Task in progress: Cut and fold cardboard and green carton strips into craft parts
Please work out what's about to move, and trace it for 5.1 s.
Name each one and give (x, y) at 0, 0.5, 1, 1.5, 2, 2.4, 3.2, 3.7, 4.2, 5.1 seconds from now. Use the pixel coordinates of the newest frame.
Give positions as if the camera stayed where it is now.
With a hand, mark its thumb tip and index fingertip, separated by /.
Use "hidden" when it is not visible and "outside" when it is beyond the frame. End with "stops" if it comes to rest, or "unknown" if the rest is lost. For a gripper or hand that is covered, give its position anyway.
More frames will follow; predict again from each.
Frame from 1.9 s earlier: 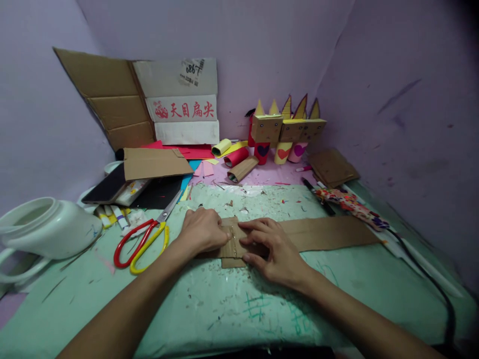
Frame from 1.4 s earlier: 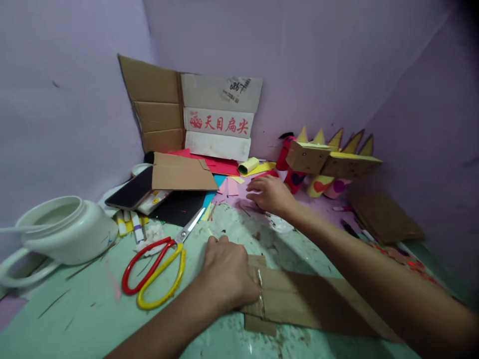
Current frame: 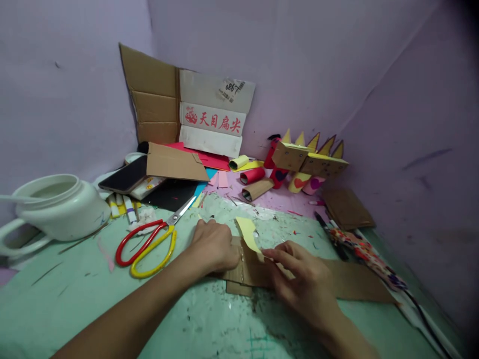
pale yellow paper strip: (249, 238) (242, 248) (243, 256) (241, 252) stops
left hand: (234, 252)/(225, 255) (236, 253)/(226, 257) (235, 255)/(227, 255) (232, 256)/(228, 251) (234, 256)/(228, 252) (234, 255)/(227, 252) (233, 256)/(226, 256) (244, 255)/(226, 258) (242, 242)/(227, 242) (223, 265)/(223, 257)
right hand: (272, 260)/(261, 256) (251, 277)/(241, 274) (246, 287)/(247, 280) (241, 284)/(244, 285) (241, 287)/(244, 284) (245, 284)/(243, 283) (245, 283)/(239, 285) (246, 282)/(241, 284) (247, 283)/(241, 285) (251, 277)/(238, 259)

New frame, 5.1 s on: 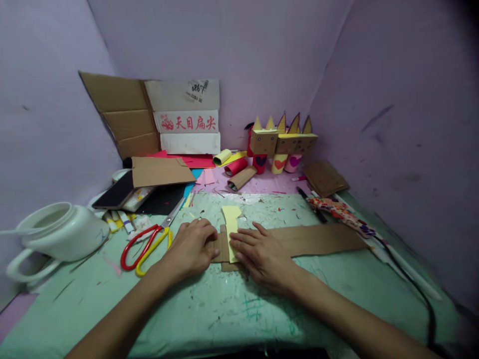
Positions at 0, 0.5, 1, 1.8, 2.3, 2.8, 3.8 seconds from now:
long cardboard strip with green printed back: (288, 241) (288, 241) (288, 241) (267, 252) (248, 195) (252, 217) (257, 229)
pale yellow paper strip: (232, 233) (233, 235) (233, 235) (239, 242) (219, 171) (198, 213) (216, 210)
left hand: (216, 251)/(216, 244) (216, 255)/(237, 249) (208, 243)/(219, 239) (169, 233)/(173, 227) (182, 218)/(190, 218) (220, 204)/(212, 204) (247, 206)/(240, 194)
right hand: (240, 255)/(229, 243) (243, 257)/(233, 252) (265, 246)/(252, 232) (275, 239)/(270, 235) (252, 191)/(249, 192) (238, 234)/(224, 234) (245, 200)/(240, 202)

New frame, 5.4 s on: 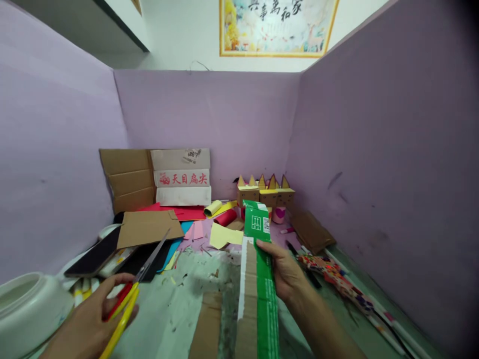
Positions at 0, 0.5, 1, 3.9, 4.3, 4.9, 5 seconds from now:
long cardboard strip with green printed back: hidden (263, 287) (259, 290) (243, 309) (244, 310) (222, 325) (223, 323)
pale yellow paper strip: hidden (250, 227) (228, 229) (220, 253) hidden hidden hidden
scissors with red and yellow handles: (131, 294) hidden hidden hidden hidden (176, 278) (176, 277)

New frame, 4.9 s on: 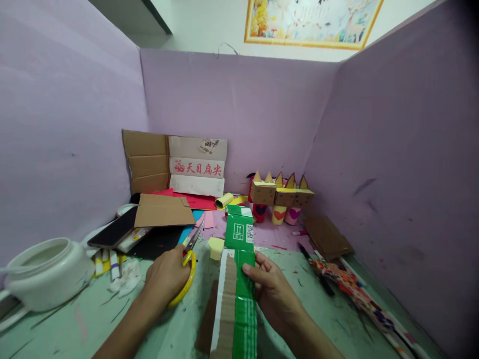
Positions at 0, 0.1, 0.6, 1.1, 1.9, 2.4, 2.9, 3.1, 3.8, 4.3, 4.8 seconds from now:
long cardboard strip with green printed back: (236, 314) (237, 312) (269, 258) (244, 292) (262, 347) (272, 341) (272, 341) (272, 341) (268, 340) (289, 338) (267, 352)
pale yellow paper strip: hidden hidden hidden hidden (210, 345) (211, 333) (211, 333) (211, 333) (213, 328) (235, 286) (253, 252)
scissors with red and yellow handles: (187, 261) (187, 260) (176, 246) (169, 241) (174, 259) (166, 263) stops
small brown cardboard piece: (207, 319) (207, 319) (207, 319) (207, 319) (207, 319) (221, 299) (208, 245) stops
left hand: (187, 259)/(186, 258) (187, 258)/(185, 259) (184, 238)/(181, 242) (179, 235)/(176, 232) (177, 256)/(175, 244) (222, 279)/(224, 280) (218, 277)/(226, 270) (222, 348)/(224, 301) unknown
right hand: (242, 267)/(238, 251) (242, 267)/(239, 251) (252, 216)/(236, 198) (235, 296)/(212, 293) outside outside (232, 346)/(221, 341) (226, 346)/(215, 316) outside/(345, 319) outside outside

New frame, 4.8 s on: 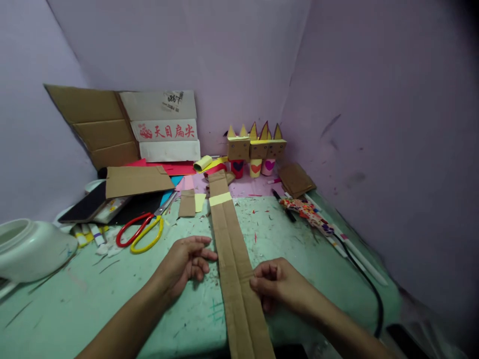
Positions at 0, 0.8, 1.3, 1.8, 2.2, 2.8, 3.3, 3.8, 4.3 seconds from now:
long cardboard strip with green printed back: (235, 264) (226, 263) (217, 253) (211, 228) (212, 232) (213, 236) (203, 223) (201, 228) (200, 238)
pale yellow paper strip: (220, 198) (202, 212) (203, 226) hidden hidden hidden hidden hidden hidden
left hand: (207, 246)/(210, 239) (201, 253)/(216, 243) (215, 274)/(222, 265) (212, 247)/(211, 236) (211, 250)/(203, 225) (211, 241)/(203, 232) (212, 235)/(209, 220) (209, 229)/(211, 226) (197, 218)/(196, 215)
right hand: (248, 281)/(256, 289) (252, 252)/(228, 243) (231, 257)/(221, 259) (224, 241)/(225, 242) (229, 242)/(230, 241) (227, 248)/(231, 241) (219, 236)/(221, 237) (217, 234)/(218, 244) (210, 240)/(220, 251)

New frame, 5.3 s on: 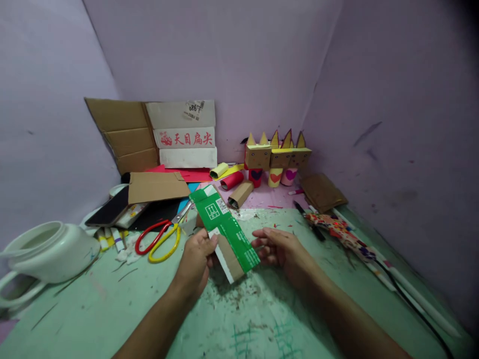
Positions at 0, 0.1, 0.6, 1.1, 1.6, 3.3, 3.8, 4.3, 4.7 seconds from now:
long cardboard strip with green printed back: (224, 232) (223, 234) (234, 225) (257, 255) (247, 271) (241, 255) (243, 264) (242, 275) (240, 272)
pale yellow paper strip: hidden hidden hidden hidden hidden (207, 255) (215, 217) (225, 210) (222, 208)
left hand: (226, 233)/(224, 232) (225, 232)/(224, 231) (247, 258)/(241, 271) (255, 272)/(240, 283) (245, 252)/(237, 266) (200, 240)/(203, 245) (204, 193)/(220, 197) outside (243, 340)/(246, 348)
right hand: (260, 228)/(254, 235) (250, 241)/(247, 252) (241, 256)/(245, 259) (251, 246)/(251, 247) (242, 252)/(245, 261) (312, 226)/(299, 210) outside/(310, 353) outside/(253, 348) (278, 356)/(261, 333)

